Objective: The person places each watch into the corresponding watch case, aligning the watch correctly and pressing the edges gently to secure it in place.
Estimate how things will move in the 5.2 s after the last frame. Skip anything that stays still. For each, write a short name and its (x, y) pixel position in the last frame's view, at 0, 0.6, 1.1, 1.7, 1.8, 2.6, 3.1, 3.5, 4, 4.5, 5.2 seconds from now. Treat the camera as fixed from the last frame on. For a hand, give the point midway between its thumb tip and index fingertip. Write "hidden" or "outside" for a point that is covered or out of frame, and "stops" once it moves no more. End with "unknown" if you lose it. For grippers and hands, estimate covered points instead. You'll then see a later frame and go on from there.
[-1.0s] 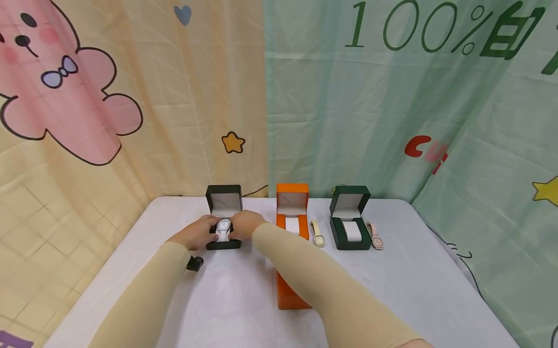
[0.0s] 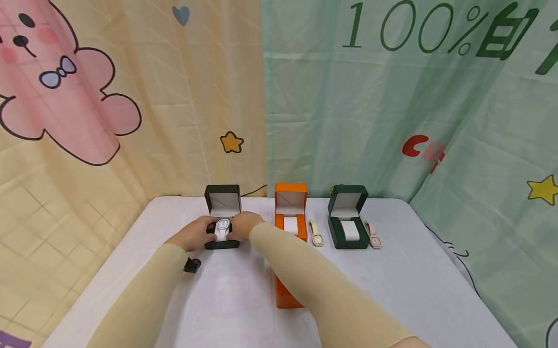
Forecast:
right hand: (228, 235) (229, 235) (229, 234) (229, 235) (229, 235) (229, 235) (230, 236) (230, 236) (228, 234) (235, 207) (231, 185)

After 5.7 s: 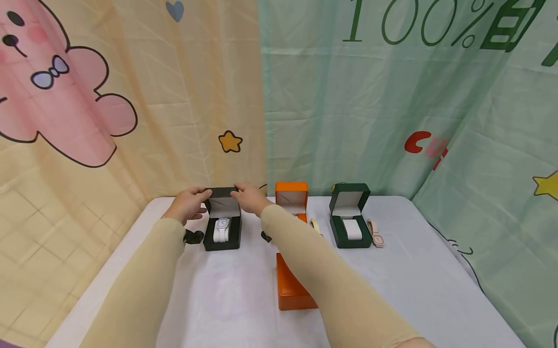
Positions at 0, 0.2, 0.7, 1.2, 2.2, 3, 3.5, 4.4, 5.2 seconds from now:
left hand: (206, 190) (205, 191) (206, 195) (206, 202) (205, 220) (206, 233) (206, 234) (215, 220) (274, 215)
right hand: (230, 188) (229, 190) (228, 195) (228, 201) (228, 219) (230, 230) (230, 232) (254, 207) (311, 223)

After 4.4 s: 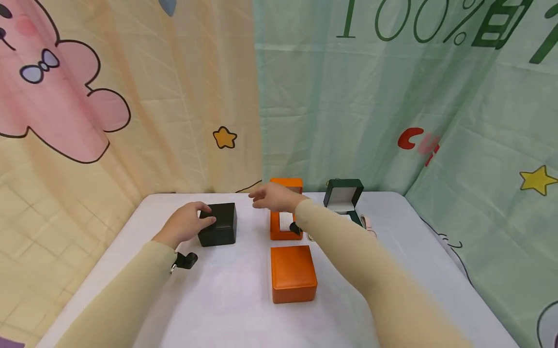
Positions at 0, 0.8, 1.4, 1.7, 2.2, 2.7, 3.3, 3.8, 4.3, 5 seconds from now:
left hand: (210, 216) (268, 211) (279, 215) (280, 218) (282, 219) (282, 219) (283, 219) (283, 221) (284, 220) (284, 216)
right hand: (248, 203) (306, 219) (312, 237) (311, 237) (310, 237) stops

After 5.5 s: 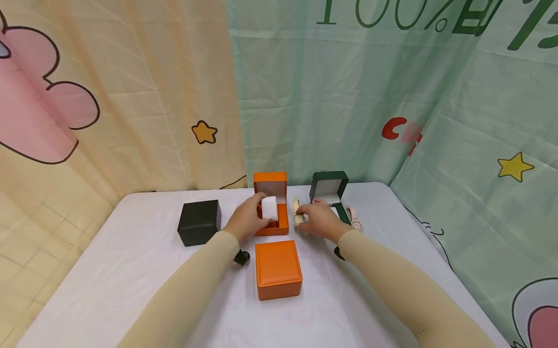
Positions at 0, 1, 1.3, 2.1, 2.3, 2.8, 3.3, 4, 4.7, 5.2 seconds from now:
pale gold watch: (298, 217) (293, 206) (290, 206) (282, 204) (281, 205) (281, 205) (279, 205) stops
right hand: (295, 222) (289, 213) (286, 212) (279, 210) (279, 210) (277, 212) (275, 209) (276, 200) stops

